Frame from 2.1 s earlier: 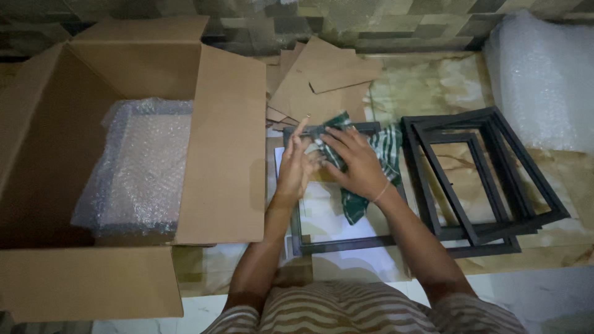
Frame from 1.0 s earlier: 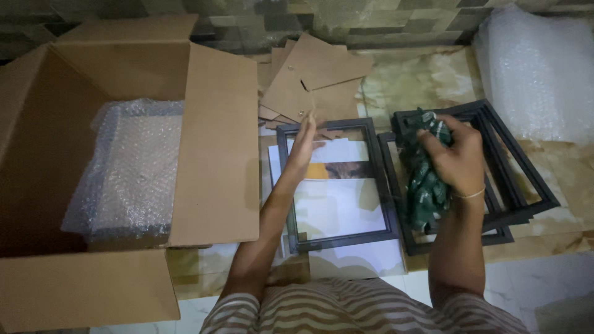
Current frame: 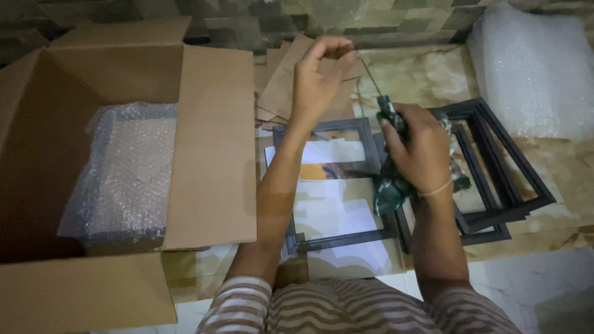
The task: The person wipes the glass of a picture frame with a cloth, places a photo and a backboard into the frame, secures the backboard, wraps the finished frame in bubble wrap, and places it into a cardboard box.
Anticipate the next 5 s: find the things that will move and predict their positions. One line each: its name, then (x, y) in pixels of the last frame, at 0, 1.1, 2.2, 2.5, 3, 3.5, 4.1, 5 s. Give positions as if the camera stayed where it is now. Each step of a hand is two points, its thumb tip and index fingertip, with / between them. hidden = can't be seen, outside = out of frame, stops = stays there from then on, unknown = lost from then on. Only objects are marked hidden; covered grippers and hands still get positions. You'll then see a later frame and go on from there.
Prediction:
green and white checked cloth: (397, 167) (414, 144) (403, 137) (401, 140) (399, 149) (364, 163) (434, 123) (476, 105)
clear glass pane: (357, 135) (349, 128) (352, 121) (358, 123) (357, 122) (351, 124) (376, 109) (361, 122)
left hand: (351, 55)/(350, 47) (332, 55)/(328, 46) (317, 48)/(311, 39) (324, 48)/(319, 39) (323, 48)/(320, 40) (319, 47)/(312, 38) (294, 82)/(289, 80) (285, 114)/(278, 106)
right hand: (386, 122)/(390, 108) (384, 99)/(380, 100) (373, 88)/(373, 89) (421, 117)/(411, 116) (445, 139)/(428, 136) (404, 153)/(393, 150) (482, 91)/(472, 87) (419, 70)/(420, 64)

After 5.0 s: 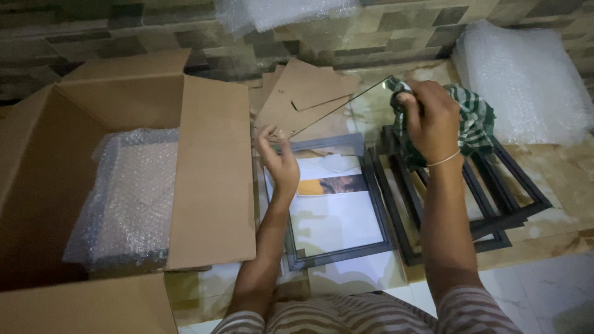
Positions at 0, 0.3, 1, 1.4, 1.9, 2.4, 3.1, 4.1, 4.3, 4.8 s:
green and white checked cloth: (455, 121) (448, 119) (420, 108) (428, 113) (433, 123) (405, 132) (360, 160) (406, 134) (433, 129) (430, 132)
clear glass pane: (351, 139) (352, 143) (349, 137) (351, 137) (352, 135) (352, 134) (345, 127) (350, 118) (348, 126) (341, 130)
left hand: (280, 135)/(272, 128) (315, 103)/(323, 94) (314, 108)/(313, 117) (311, 106)/(313, 113) (309, 102)/(312, 112) (308, 103)/(310, 111) (293, 104)/(298, 112) (285, 133)/(288, 134) (288, 140)/(292, 138) (277, 155)/(274, 150)
right hand: (399, 91)/(401, 85) (379, 95)/(382, 88) (338, 82)/(339, 78) (360, 85)/(358, 83) (389, 89)/(387, 90) (416, 91)/(408, 90) (398, 133)/(388, 142) (421, 94)/(414, 99) (414, 90)/(408, 93) (397, 96)/(395, 99)

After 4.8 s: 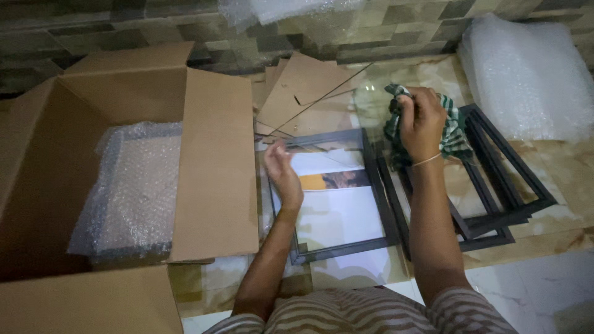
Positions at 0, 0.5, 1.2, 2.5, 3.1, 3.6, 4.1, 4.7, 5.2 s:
green and white checked cloth: (436, 128) (438, 130) (407, 115) (413, 118) (418, 132) (415, 140) (404, 141) (379, 150) (431, 121)
clear glass pane: (345, 125) (345, 136) (339, 141) (340, 143) (342, 142) (341, 143) (341, 144) (340, 141) (378, 124)
left hand: (280, 150)/(278, 146) (334, 116)/(313, 98) (330, 115)/(318, 117) (324, 116)/(312, 119) (326, 116)/(313, 119) (322, 115)/(311, 118) (321, 116)/(310, 119) (305, 116)/(298, 121) (305, 136)/(302, 139)
right hand: (403, 91)/(400, 94) (389, 102)/(388, 101) (337, 88)/(337, 86) (354, 96)/(354, 95) (393, 106)/(388, 106) (414, 114)/(408, 113) (441, 115)/(427, 128) (426, 120)/(427, 116) (479, 81)/(464, 100)

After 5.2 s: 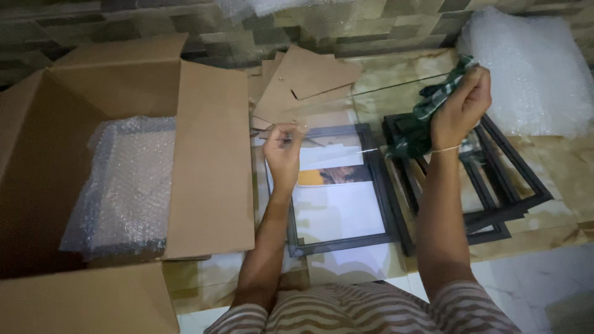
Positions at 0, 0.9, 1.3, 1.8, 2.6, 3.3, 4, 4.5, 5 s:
green and white checked cloth: (429, 113) (446, 116) (437, 112) (428, 114) (414, 124) (413, 121) (406, 121) (395, 116) (391, 120)
clear glass pane: (376, 116) (352, 141) (345, 141) (341, 140) (351, 135) (344, 138) (348, 136) stops
left hand: (301, 128)/(298, 132) (294, 180)/(289, 179) (347, 106)/(337, 94) (334, 102)/(331, 109) (329, 100)/(328, 106) (325, 105)/(318, 112) (331, 105)/(325, 113) (334, 104)/(330, 109) (327, 102)/(325, 106)
right hand: (478, 72)/(463, 92) (423, 68)/(413, 74) (386, 77)/(387, 90) (376, 82)/(372, 90) (421, 99)/(412, 107) (364, 78)/(354, 77) (388, 78)/(377, 89) (384, 67)/(371, 90) (406, 83)/(395, 101)

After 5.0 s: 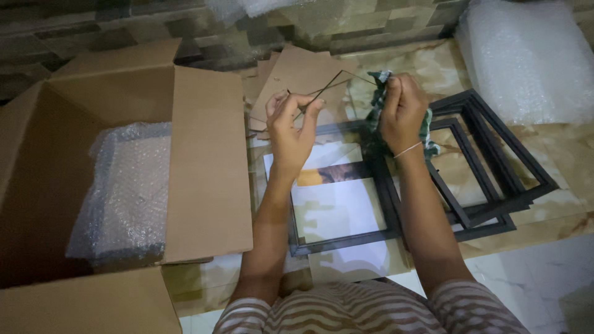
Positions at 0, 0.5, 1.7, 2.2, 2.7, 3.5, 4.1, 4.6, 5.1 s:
green and white checked cloth: (385, 116) (407, 120) (387, 130) (384, 99) (374, 118) (392, 129) (373, 115) (389, 137) (397, 128)
left hand: (318, 101)/(316, 104) (314, 101)/(309, 105) (314, 100)/(312, 107) (333, 104)/(324, 110) (316, 101)/(312, 106) (319, 102)/(313, 106) (321, 100)/(315, 107) (326, 101)/(321, 106) (314, 100)/(311, 106)
right hand: (398, 77)/(389, 96) (454, 75)/(442, 91) (419, 83)/(411, 103) (414, 61)/(396, 75) (390, 68)/(382, 87) (425, 78)/(412, 98) (392, 69)/(380, 89) (428, 85)/(415, 105) (438, 71)/(428, 89)

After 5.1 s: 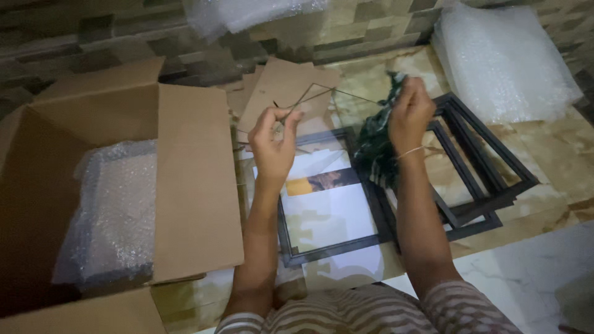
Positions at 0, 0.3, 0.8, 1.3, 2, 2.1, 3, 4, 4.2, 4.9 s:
green and white checked cloth: (379, 135) (373, 116) (367, 130) (373, 139) (344, 162) (342, 163) (369, 148) (382, 145) (381, 148) (376, 144)
clear glass pane: (325, 141) (323, 140) (321, 140) (329, 142) (321, 139) (319, 139) (328, 146) (340, 147) (335, 146) (331, 144)
left hand: (296, 112)/(293, 118) (295, 113)/(291, 118) (294, 112)/(291, 118) (297, 113)/(295, 119) (287, 113)/(287, 120) (287, 112)/(286, 119) (305, 115)/(300, 121) (322, 117)/(317, 121) (310, 113)/(307, 121) (306, 114)/(302, 121)
right hand: (412, 79)/(405, 96) (385, 69)/(377, 87) (388, 81)/(380, 100) (411, 91)/(402, 109) (374, 117)/(364, 114) (366, 118)/(357, 118) (424, 103)/(410, 100) (415, 106)/(399, 124) (421, 115)/(405, 129) (404, 100)/(392, 122)

